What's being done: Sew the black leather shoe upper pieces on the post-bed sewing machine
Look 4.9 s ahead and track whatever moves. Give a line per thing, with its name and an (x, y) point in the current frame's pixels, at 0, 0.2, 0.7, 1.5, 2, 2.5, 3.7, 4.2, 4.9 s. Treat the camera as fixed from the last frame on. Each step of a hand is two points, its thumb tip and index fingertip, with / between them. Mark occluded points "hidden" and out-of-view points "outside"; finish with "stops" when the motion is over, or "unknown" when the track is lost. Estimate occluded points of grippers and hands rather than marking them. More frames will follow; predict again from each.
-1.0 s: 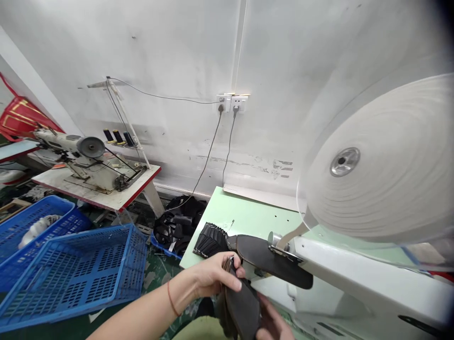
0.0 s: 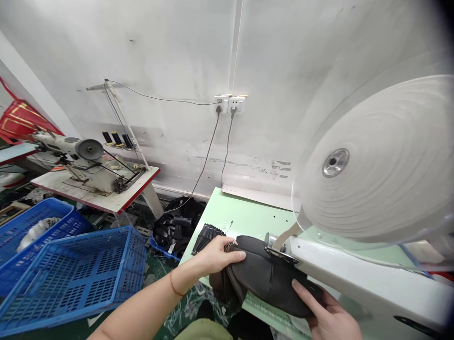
bunch of black leather shoe upper pieces: (255, 277) (255, 276) (238, 306) (257, 271) (237, 307) (256, 270) (257, 270) (238, 298) (261, 267)
left hand: (248, 255)/(246, 257) (250, 254)/(246, 255) (241, 283)/(234, 266) (254, 249)/(250, 252) (243, 299)/(242, 278) (249, 250)/(244, 256) (251, 250)/(249, 251) (248, 267)/(236, 263) (253, 249)/(250, 252)
right hand: (299, 277)/(300, 270) (295, 273)/(297, 267) (273, 301)/(265, 293) (294, 271)/(295, 267) unknown

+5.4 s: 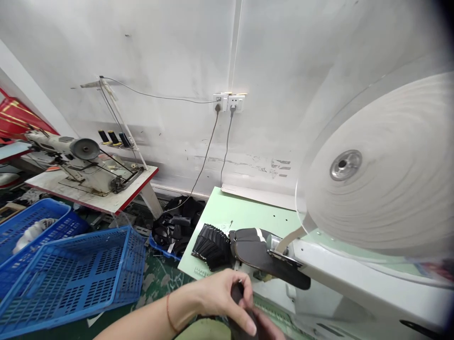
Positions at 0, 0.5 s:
bunch of black leather shoe upper pieces: (240, 312) (269, 274)
left hand: (254, 328)/(248, 295) (254, 254)/(249, 253)

